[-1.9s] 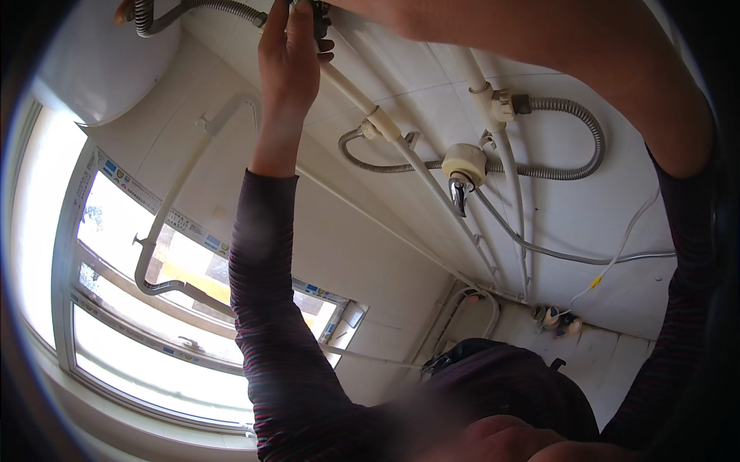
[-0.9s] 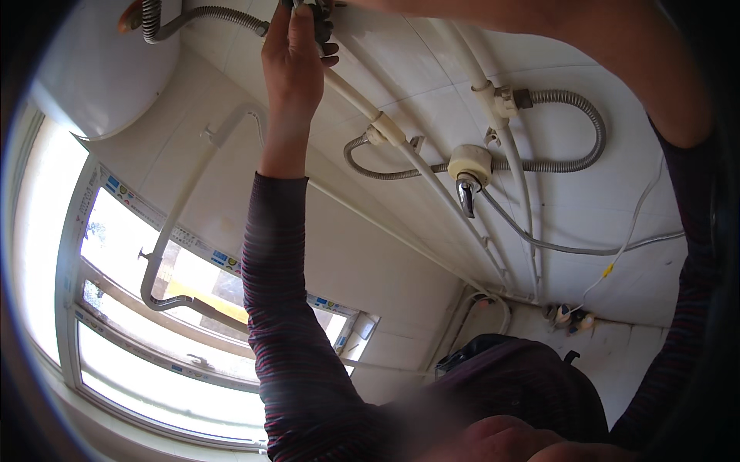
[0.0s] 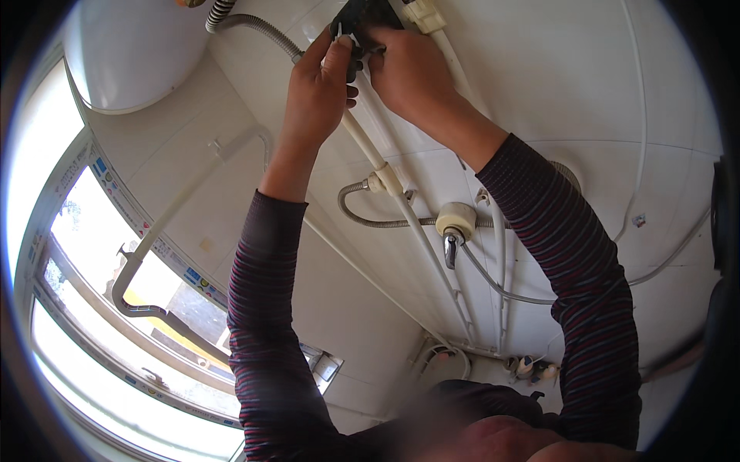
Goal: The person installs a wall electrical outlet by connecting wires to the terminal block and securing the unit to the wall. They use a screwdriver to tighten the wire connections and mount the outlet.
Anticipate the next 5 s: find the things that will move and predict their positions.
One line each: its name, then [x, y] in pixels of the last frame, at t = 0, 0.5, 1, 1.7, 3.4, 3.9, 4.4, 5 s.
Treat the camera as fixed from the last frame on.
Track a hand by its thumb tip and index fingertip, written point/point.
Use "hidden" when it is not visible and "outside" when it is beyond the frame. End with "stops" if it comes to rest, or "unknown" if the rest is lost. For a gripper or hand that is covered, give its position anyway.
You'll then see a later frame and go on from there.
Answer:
yellow and black screwdriver: hidden hidden hidden hidden hidden hidden [471, 14] [505, 3]
white outlet with black back: [348, 52] [344, 55] [336, 63] [322, 74] [356, 383] [297, 400] [306, 387] [298, 387]
red electrical wire: [372, 47] [365, 51] [365, 53] [361, 37] hidden hidden hidden outside
left hand: [344, 38]/[352, 41] [336, 33]/[351, 42] [335, 27]/[353, 50] [304, 45]/[340, 60] [361, 378]/[378, 373] [310, 401]/[303, 405] [323, 398]/[302, 389] [301, 416]/[288, 416]
right hand: [376, 57]/[370, 43] [387, 59]/[378, 36] [389, 65]/[377, 49] [379, 47]/[380, 40] unknown

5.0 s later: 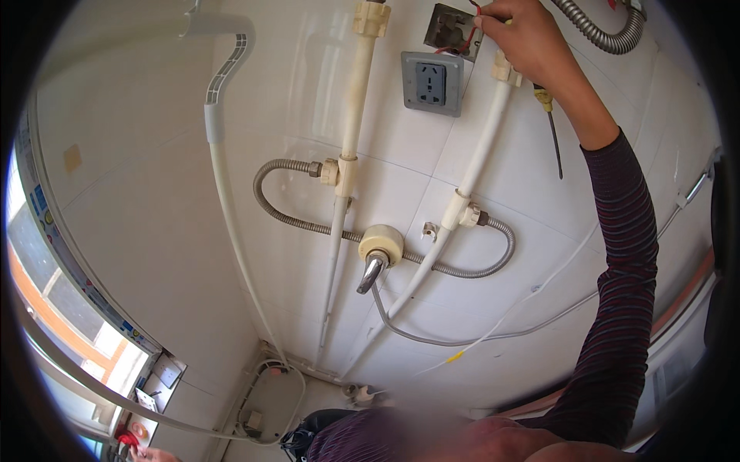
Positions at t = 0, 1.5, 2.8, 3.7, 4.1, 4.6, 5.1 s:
gray wall outlet: [431, 83] [427, 80] [410, 58] [396, 24] [400, 28] [409, 27] [422, 29]
red electrical wire: [476, 16] [433, 3] hidden [443, 25] [447, 29] [451, 29] [454, 30]
left hand: [149, 433]/[135, 433] [445, 105]/[394, 63] [409, 44]/[395, 48] [390, 3]/[403, 31] [387, 3]/[410, 27] [396, 0]/[420, 28] outside/[434, 27]
right hand: [482, 22]/[486, 25] [448, 10]/[447, 14] [464, 38]/[474, 38] [461, 34]/[462, 32] [468, 29]/[466, 29] [468, 30]/[465, 30] [475, 38]/[471, 40]

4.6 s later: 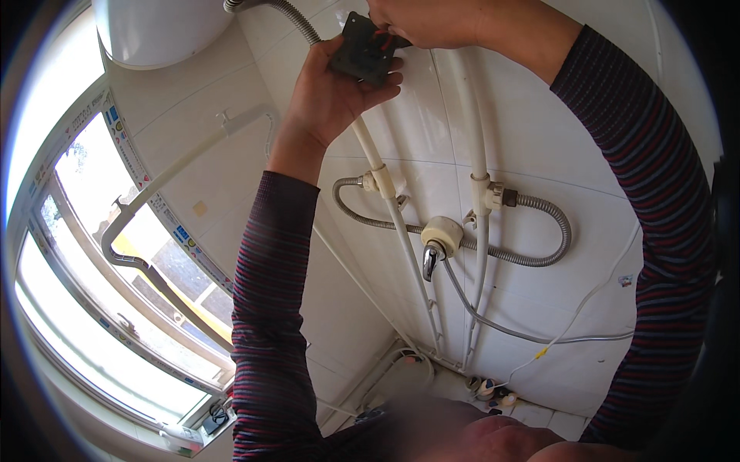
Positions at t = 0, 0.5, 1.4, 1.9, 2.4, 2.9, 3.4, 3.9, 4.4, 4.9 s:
yellow and black screwdriver: hidden hidden hidden [498, 70] [484, 41] [455, 113] [442, 128] [441, 129] [430, 135] [433, 135]
gray wall outlet: [364, 49] [369, 45] [378, 54] [387, 44] [394, 42] [387, 41] [385, 48] [387, 45] [385, 51] [383, 53]
left hand: [334, 39]/[383, 37] [339, 27]/[388, 31] [361, 18]/[403, 36] [367, 20]/[404, 31] [366, 20]/[406, 31] [364, 22]/[400, 31] [368, 25]/[397, 34] stops
right hand: [398, 21]/[400, 21] [407, 23]/[410, 25] [414, 30]/[418, 30] outside [537, 8]/[547, 3] [479, 163]/[484, 144] [457, 158]/[457, 164] [463, 143]/[437, 174] [451, 135]/[430, 167] [447, 132]/[427, 166]

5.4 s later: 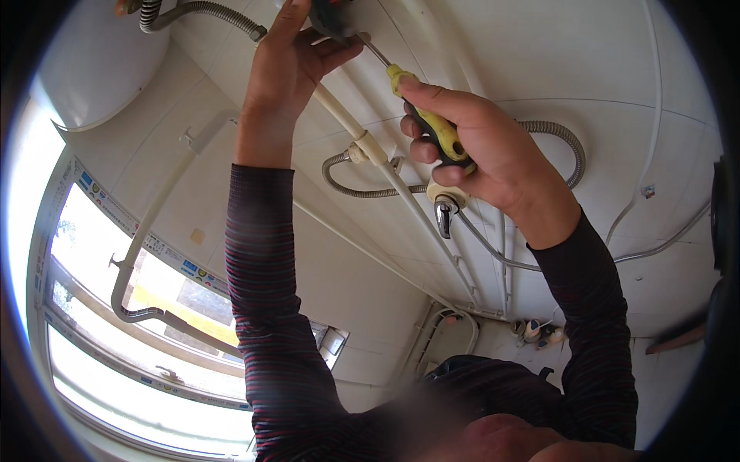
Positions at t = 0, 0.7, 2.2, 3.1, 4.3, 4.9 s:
yellow and black screwdriver: [401, 81] [400, 82] [404, 80] [395, 80] [412, 77] [486, 83]
gray wall outlet: [327, 18] [324, 15] [327, 16] [327, 16] [334, 20] [346, 12]
left hand: outside outside outside outside outside outside/[353, 1]
right hand: [413, 70]/[399, 116] [408, 72]/[401, 114] [425, 84]/[418, 105] [404, 84]/[401, 107] [415, 78]/[425, 94] [440, 101]/[466, 111]

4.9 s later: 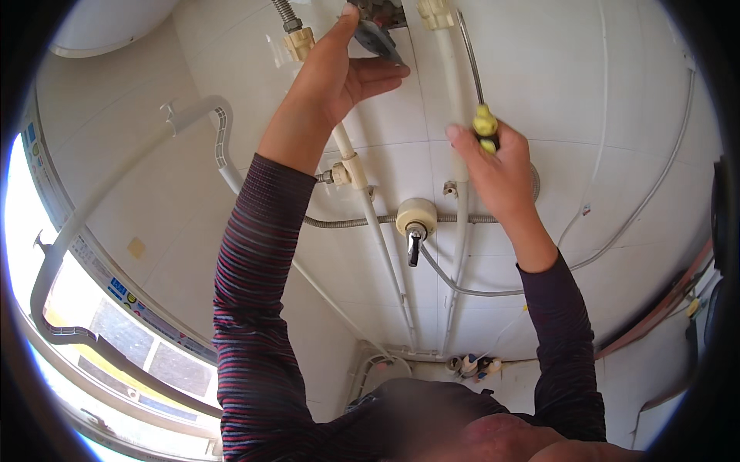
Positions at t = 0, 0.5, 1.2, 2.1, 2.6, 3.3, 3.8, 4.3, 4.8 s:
yellow and black screwdriver: [484, 120] [429, 10] hidden [575, 204] [483, 355] [446, 403] [306, 392] [281, 419] [336, 392]
white outlet with black back: hidden hidden hidden hidden [251, 447] [258, 418] [255, 424] [249, 444] [258, 422]
gray wall outlet: [376, 38] [378, 27] [382, 17] [374, 53] hidden hidden hidden hidden hidden
long metal screw: hidden hidden hidden hidden hidden [268, 410] [273, 417] [273, 427] [320, 401]
left hand: [355, 11]/[378, 32] [339, 35]/[363, 50] [358, 21]/outside [354, 54]/outside [413, 399]/[405, 387] [275, 416]/[247, 413] [271, 424]/[253, 418] [263, 445]/[256, 442] [277, 425]/[257, 423]
right hand: [448, 129]/[459, 143] [403, 27]/[415, 25] outside [555, 216]/[558, 221] [474, 366]/[479, 366] [436, 413]/[449, 412] [301, 402]/[304, 401] [281, 426]/[281, 419] [332, 399]/[334, 396]

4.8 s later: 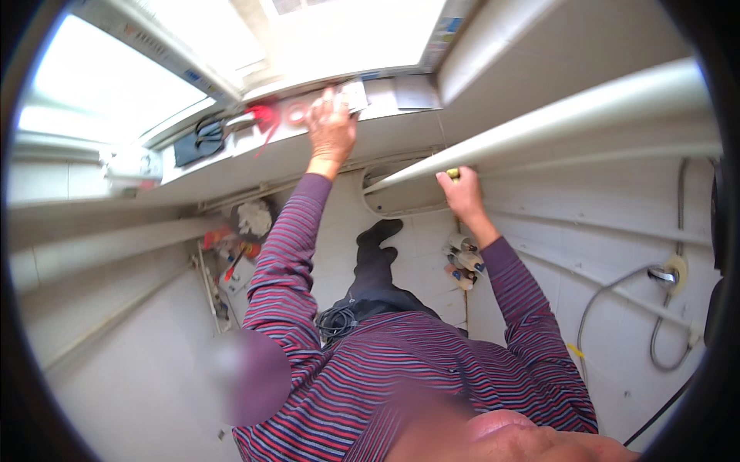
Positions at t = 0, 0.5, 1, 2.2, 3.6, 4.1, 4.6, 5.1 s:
yellow and black screwdriver: [452, 173] [593, 296] hidden hidden hidden hidden hidden hidden
long metal screw: [458, 176] [585, 278] hidden hidden hidden hidden hidden hidden
left hand: [352, 116]/[340, 93] [528, 216]/[561, 210] unknown
right hand: [440, 171]/[443, 171] [586, 289]/[585, 280] unknown

